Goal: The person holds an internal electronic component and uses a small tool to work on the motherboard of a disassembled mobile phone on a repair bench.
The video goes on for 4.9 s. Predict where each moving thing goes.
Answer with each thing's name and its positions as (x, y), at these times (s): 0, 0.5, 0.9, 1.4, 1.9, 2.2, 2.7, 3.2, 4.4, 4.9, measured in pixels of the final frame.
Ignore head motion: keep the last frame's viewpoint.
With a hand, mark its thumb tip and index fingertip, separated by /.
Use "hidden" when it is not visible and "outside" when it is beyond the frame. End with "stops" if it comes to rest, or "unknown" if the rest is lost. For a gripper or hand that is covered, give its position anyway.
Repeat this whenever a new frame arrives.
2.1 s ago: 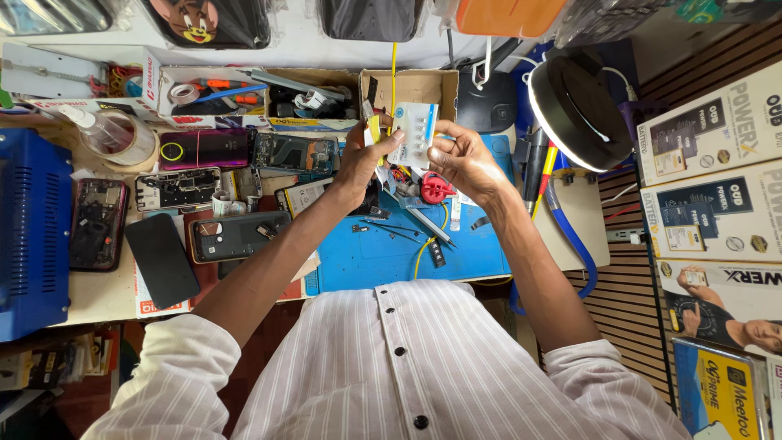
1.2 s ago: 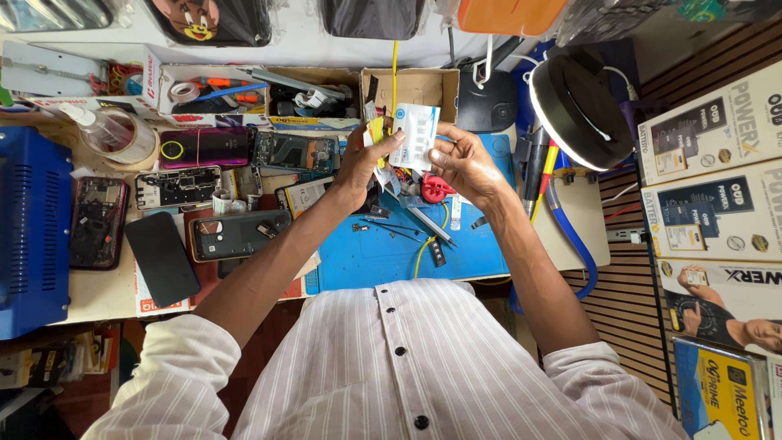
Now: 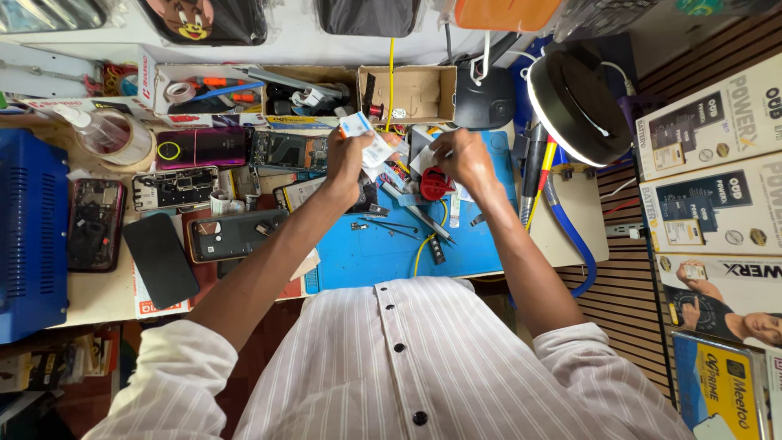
white and blue parts card: (428, 159) (469, 175) stops
bunch of small parts packets: (369, 142) (370, 154) (378, 153) (382, 174) (385, 165) (391, 139) (419, 119) (443, 101) (407, 92) (402, 88)
small black and white packet: hidden (415, 149) (417, 147) (416, 149) (416, 144) (427, 121) hidden hidden hidden hidden
left hand: (373, 136)/(384, 134) (379, 156)/(382, 139) (400, 153)/(397, 145) (392, 170)/(393, 156) (399, 155)/(398, 143) (411, 124)/(405, 131) (437, 101)/(441, 113) (414, 110)/(418, 124) (374, 139)/(387, 116) (380, 145)/(388, 114)
right hand: (442, 162)/(433, 146) (412, 167)/(432, 152) (436, 150)/(432, 148) (420, 164)/(438, 135) (409, 165)/(420, 142) (432, 140)/(432, 125) (427, 140)/(433, 117) (447, 123)/(454, 109) (433, 88)/(429, 67) (412, 99)/(409, 62)

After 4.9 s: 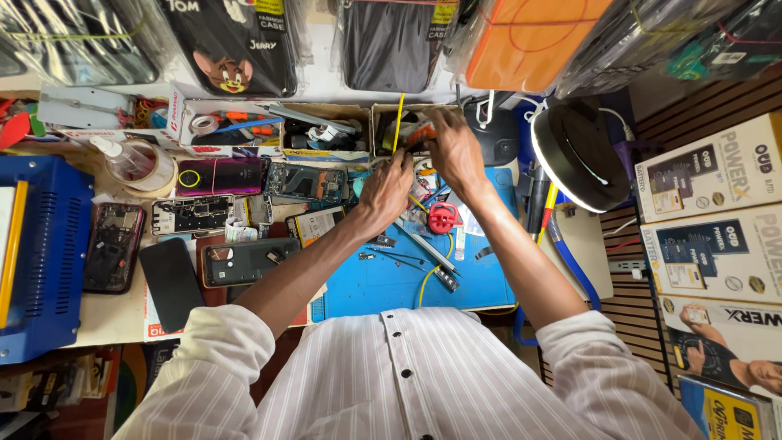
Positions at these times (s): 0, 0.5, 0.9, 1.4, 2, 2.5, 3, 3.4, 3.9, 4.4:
white and blue parts card: (472, 220) (472, 220) (490, 222) (495, 229) (505, 241) stops
round red plastic holder: (442, 218) (442, 218) (442, 218) (447, 231) (455, 250) stops
small light blue packet: hidden hidden hidden hidden (428, 216) (422, 201) (428, 189) hidden hidden hidden
clear plastic parts bag: hidden hidden (407, 185) (407, 185) (407, 185) (408, 187) (409, 189) (410, 191) (408, 187) (380, 183)
left hand: (396, 183)/(404, 154) (410, 209)/(421, 203) (418, 225)/(429, 217) (396, 223)/(406, 221) (407, 211)/(415, 219) (411, 190)/(418, 182) (409, 188)/(409, 182) (408, 239)/(410, 231) (407, 234)/(406, 228) (402, 236)/(401, 230)
right hand: (428, 143)/(427, 111) (465, 215)/(456, 205) (482, 226)/(482, 199) (461, 235)/(446, 213) (433, 222)/(432, 219) (430, 215)/(429, 211) (430, 202)/(432, 199) (430, 203)/(420, 193) (418, 196)/(425, 180) (374, 196)/(368, 176)

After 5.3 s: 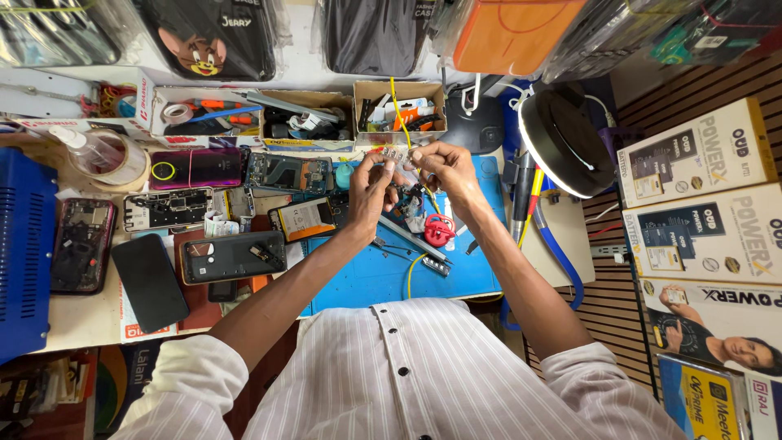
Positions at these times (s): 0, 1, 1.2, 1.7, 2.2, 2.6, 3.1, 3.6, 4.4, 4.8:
small cardboard box of spare parts: outside outside outside outside outside outside outside outside outside (195, 152)
stack of red and green plastic cards: outside outside outside outside outside outside outside outside outside (195, 154)
left hand: (391, 161)/(395, 169) (385, 161)/(394, 171) (376, 161)/(391, 173) (395, 176)/(399, 159) (396, 180)/(398, 169) (396, 181)/(398, 174) (387, 193)/(391, 186) (366, 178)/(373, 191) (161, 134)/(155, 138) (178, 142)/(167, 140)
right hand: (416, 157)/(414, 160) (410, 184)/(408, 178) (413, 185)/(408, 179) (419, 167)/(422, 158) (419, 171)/(425, 163) (418, 175)/(426, 169) (427, 162)/(424, 147) (428, 129)/(437, 119) (388, 243)/(380, 233) (473, 240)/(466, 227)

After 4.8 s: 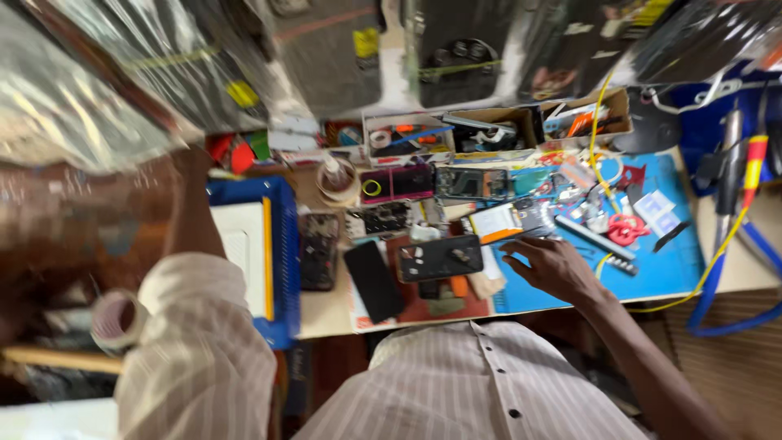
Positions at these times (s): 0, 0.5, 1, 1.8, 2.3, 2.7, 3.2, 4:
small cardboard box of spare parts: (238, 152) (275, 155) (342, 166) (472, 188) (485, 208) (489, 210) (486, 205) (479, 209)
stack of red and green plastic cards: (238, 153) (275, 155) (336, 165) (486, 191) (510, 211) (522, 216) (521, 211) (516, 201)
right hand: (508, 262)/(501, 248) (509, 255)/(504, 242) (438, 222)/(429, 211) (517, 184)/(517, 176) (485, 213)/(511, 192) (499, 211)/(519, 202) (476, 208)/(493, 190) (486, 206)/(493, 186)

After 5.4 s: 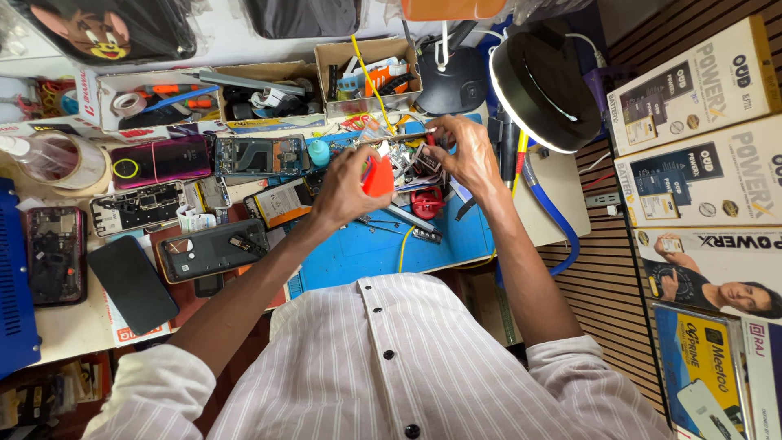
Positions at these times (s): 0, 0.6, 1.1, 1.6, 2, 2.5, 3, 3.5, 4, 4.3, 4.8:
stack of red and green plastic cards: (378, 177) (338, 168) (348, 175) (346, 191) (339, 185) (352, 176) (349, 180) stops
tiny clear component pouch: hidden (403, 154) (420, 137) (349, 171) hidden hidden hidden hidden hidden hidden hidden
left hand: (392, 197)/(377, 157) (310, 153)/(348, 135) (358, 164)/(360, 147) (353, 171)/(352, 165) (359, 182)/(349, 176) (362, 192)/(358, 165) (368, 193)/(347, 167) (362, 195)/(345, 165) stops
right hand: (425, 153)/(430, 128) (402, 159)/(405, 146) (427, 146)/(437, 132) (396, 173)/(389, 159) (416, 181)/(411, 171) (382, 188)/(375, 170) (377, 191)/(371, 173) (386, 185)/(385, 174) (381, 181)/(388, 173) (380, 186)/(380, 172) (400, 181)/(381, 181)

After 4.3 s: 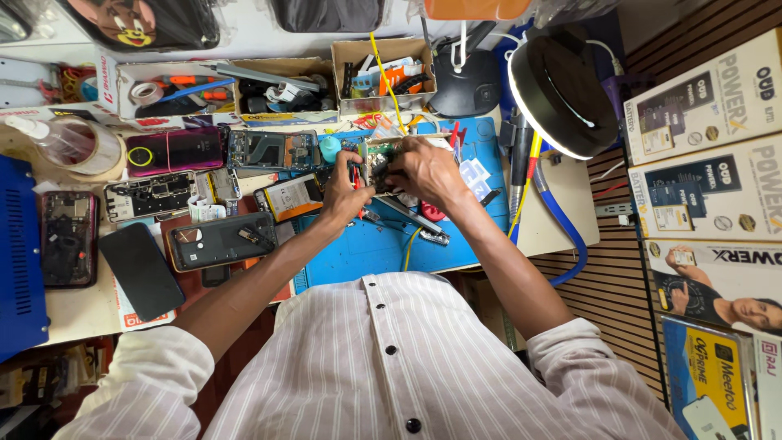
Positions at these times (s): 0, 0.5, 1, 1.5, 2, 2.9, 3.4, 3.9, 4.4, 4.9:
right hand: (390, 184)/(390, 170) (410, 180)/(391, 179) (402, 174)/(387, 172) (393, 179)/(370, 182) (394, 178)/(375, 182) (414, 181)/(413, 177) (413, 174)/(397, 168) (414, 168)/(382, 168) (428, 157)/(407, 157) (431, 160)/(412, 155)

